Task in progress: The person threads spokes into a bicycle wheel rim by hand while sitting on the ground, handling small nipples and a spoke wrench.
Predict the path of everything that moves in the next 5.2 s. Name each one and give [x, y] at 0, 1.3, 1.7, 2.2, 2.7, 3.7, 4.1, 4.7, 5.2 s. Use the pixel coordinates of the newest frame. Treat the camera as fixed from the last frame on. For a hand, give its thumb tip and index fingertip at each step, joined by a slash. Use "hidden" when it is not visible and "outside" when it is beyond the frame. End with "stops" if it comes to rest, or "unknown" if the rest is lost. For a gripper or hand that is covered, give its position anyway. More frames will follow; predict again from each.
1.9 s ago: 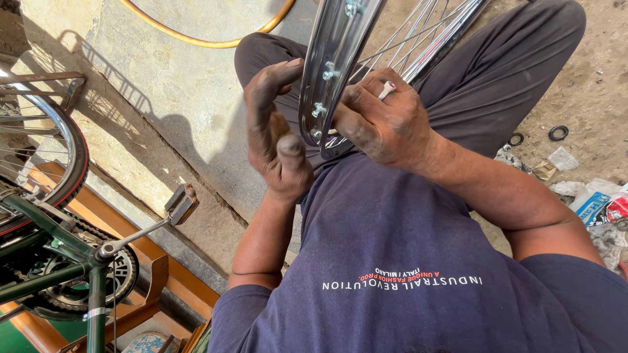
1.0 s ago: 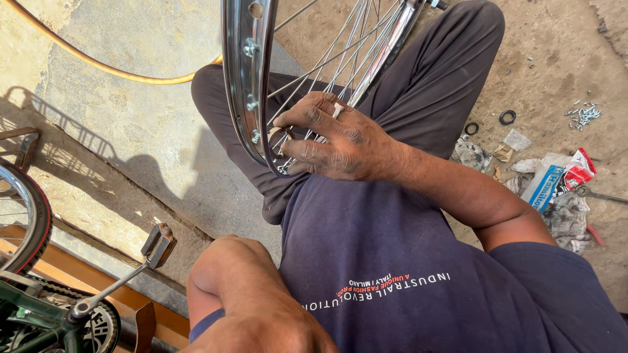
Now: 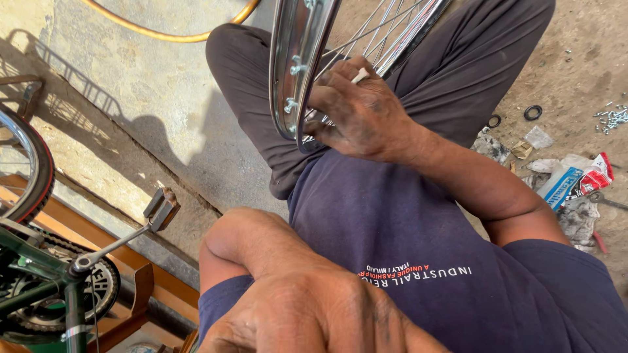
chrome spoked bicycle wheel: [341, 51] [332, 46] [340, 46] [333, 49] [330, 52] [340, 51] [336, 51] [320, 52] [310, 54]
round metal spoke wrench: hidden [297, 114] [304, 115] [300, 115] [297, 116] [311, 113] [299, 113] [282, 112] [272, 113]
left hand: outside [265, 89]/[277, 45] [278, 97]/[284, 47] [276, 130]/[288, 92] [273, 128]/[280, 85] [283, 130]/[293, 96] [280, 126]/[291, 90] [262, 122]/[273, 79] [249, 122]/[258, 81]
right hand: [304, 131]/[299, 99] [299, 124]/[307, 113] [306, 144]/[306, 113] [306, 119]/[290, 108] [307, 127]/[287, 115] [297, 138]/[295, 116] [291, 108]/[285, 99] [290, 111]/[273, 95] [281, 128]/[255, 85]

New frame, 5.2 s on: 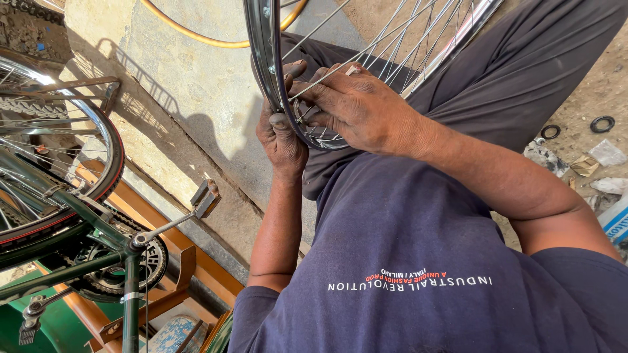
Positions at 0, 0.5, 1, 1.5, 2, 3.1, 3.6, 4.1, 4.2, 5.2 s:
chrome spoked bicycle wheel: [343, 54] [342, 55] [390, 34] [350, 17] outside outside outside outside outside outside
left hand: [279, 119]/[291, 79] [281, 120]/[293, 80] [304, 125]/[316, 91] [315, 81]/[312, 41] [332, 92]/[317, 36] [337, 106]/[326, 46] [340, 109]/[332, 52] [318, 72]/[325, 23] [329, 50]/outside [316, 82]/[324, 31]
right hand: [310, 126]/[287, 83] [314, 118]/[305, 107] [330, 133]/[319, 99] [325, 110]/[334, 83] [342, 104]/[329, 61] [347, 99]/[347, 80] [361, 88]/[350, 77] [345, 120]/[345, 87] [343, 121]/[346, 82] [337, 137]/[318, 98]

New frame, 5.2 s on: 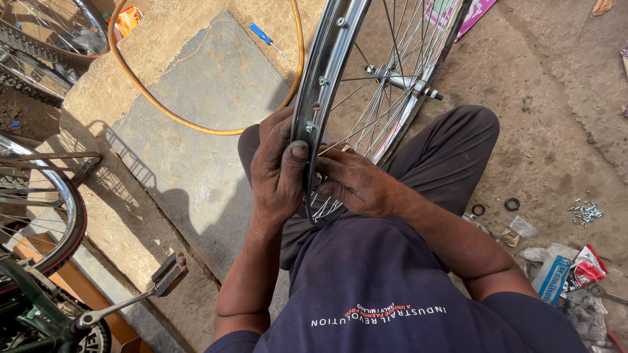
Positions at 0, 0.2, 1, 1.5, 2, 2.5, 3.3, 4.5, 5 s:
chrome spoked bicycle wheel: [378, 86] [368, 92] [329, 122] [327, 126] [329, 125] [332, 123] stops
round metal spoke wrench: hidden hidden [296, 178] [310, 163] [306, 179] [305, 168] [311, 172] stops
left hand: [302, 144]/[309, 113] [301, 142]/[305, 112] [271, 168]/[280, 138] [277, 167]/[283, 139] [281, 171]/[290, 143] [286, 177]/[294, 152] [291, 157]/[291, 120] [290, 165]/[293, 130] [288, 167]/[291, 131]
right hand: [315, 192]/[301, 161] [309, 177]/[313, 165] [303, 173]/[292, 166] [319, 171]/[313, 167] [312, 186]/[308, 180] [318, 171]/[308, 167] [320, 192]/[313, 171] [323, 198]/[318, 181] [319, 198]/[314, 178]

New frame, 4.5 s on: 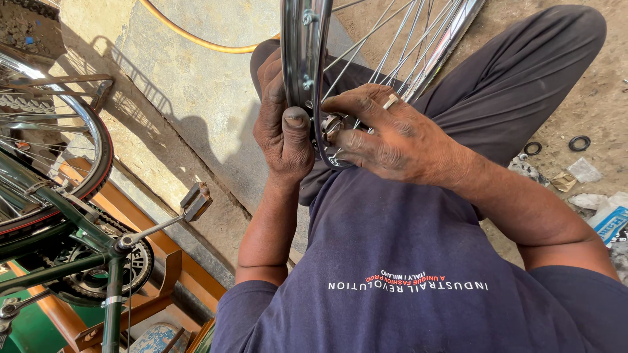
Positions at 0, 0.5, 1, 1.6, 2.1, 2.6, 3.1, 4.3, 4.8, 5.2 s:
chrome spoked bicycle wheel: [361, 59] [359, 59] [361, 61] [356, 60] [355, 61] [347, 65] [351, 66] [373, 55] [381, 51] [391, 47]
round metal spoke wrench: [332, 126] [328, 128] [329, 130] [328, 128] [326, 136] [321, 131] [325, 133] [349, 98] [347, 106] [352, 129]
left hand: [299, 117]/[302, 68] [297, 118]/[300, 70] [300, 121]/[306, 69] [294, 122]/[297, 69] [290, 124]/[298, 74] [286, 126]/[289, 74] [289, 128]/[292, 78] [310, 130]/[315, 79] [316, 133]/[324, 82] [322, 137]/[334, 83]
right hand: [341, 153]/[334, 134] [336, 153]/[330, 131] [340, 157]/[332, 129] [342, 153]/[332, 136] [328, 148]/[314, 113] [328, 140]/[325, 128] [337, 149]/[326, 135] [350, 115]/[349, 101] [342, 134]/[336, 116] [334, 137]/[333, 98]

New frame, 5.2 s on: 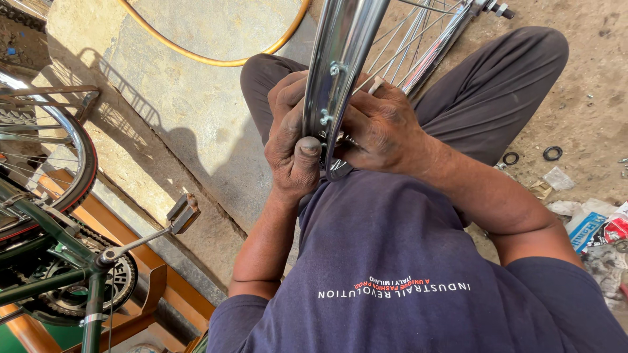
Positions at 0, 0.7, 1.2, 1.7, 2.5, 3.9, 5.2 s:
chrome spoked bicycle wheel: [378, 59] [365, 61] [349, 68] [344, 70] [353, 71] stops
round metal spoke wrench: [342, 136] [333, 136] [313, 129] [310, 132] [320, 133] [334, 135] [326, 135]
left hand: [314, 143]/[325, 93] [306, 143]/[317, 99] [292, 146]/[298, 102] [288, 147]/[306, 103] [299, 147]/[304, 102] [296, 134]/[301, 86] [306, 156]/[311, 113]
right hand: [325, 145]/[324, 107] [330, 149]/[326, 127] [319, 155]/[313, 128] [300, 147]/[295, 113] [315, 141]/[308, 111] [331, 136]/[335, 138] [333, 161]/[325, 136]

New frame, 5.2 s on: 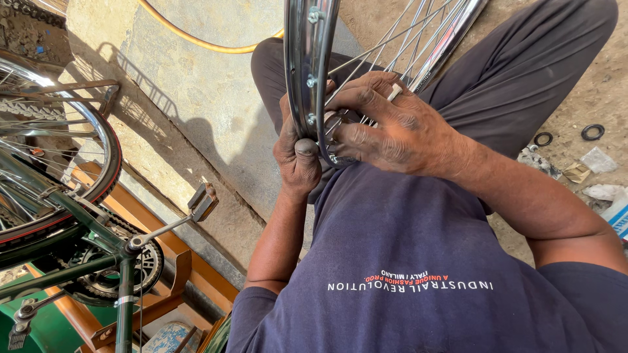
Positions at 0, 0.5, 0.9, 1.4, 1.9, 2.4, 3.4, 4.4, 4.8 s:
chrome spoked bicycle wheel: [363, 57] [357, 56] [363, 58] [362, 57] [360, 60] [359, 61] [351, 64] [354, 62] [360, 61]
round metal spoke wrench: [332, 126] [326, 125] hidden hidden hidden [348, 119] hidden [331, 137] [347, 127]
left hand: [311, 148]/[315, 103] [307, 148]/[312, 106] [309, 145]/[318, 103] [310, 148]/[316, 105] [310, 147]/[314, 106] [296, 136]/[298, 86] [290, 124]/[296, 75] [295, 126]/[301, 80] [298, 130]/[304, 84]
right hand: [339, 152]/[330, 128] [330, 142]/[323, 121] [325, 119]/[309, 101] [321, 118]/[308, 98] [323, 118]/[308, 99] [329, 124]/[318, 108] [343, 132]/[321, 128] [330, 141]/[318, 121] [342, 141]/[350, 131]

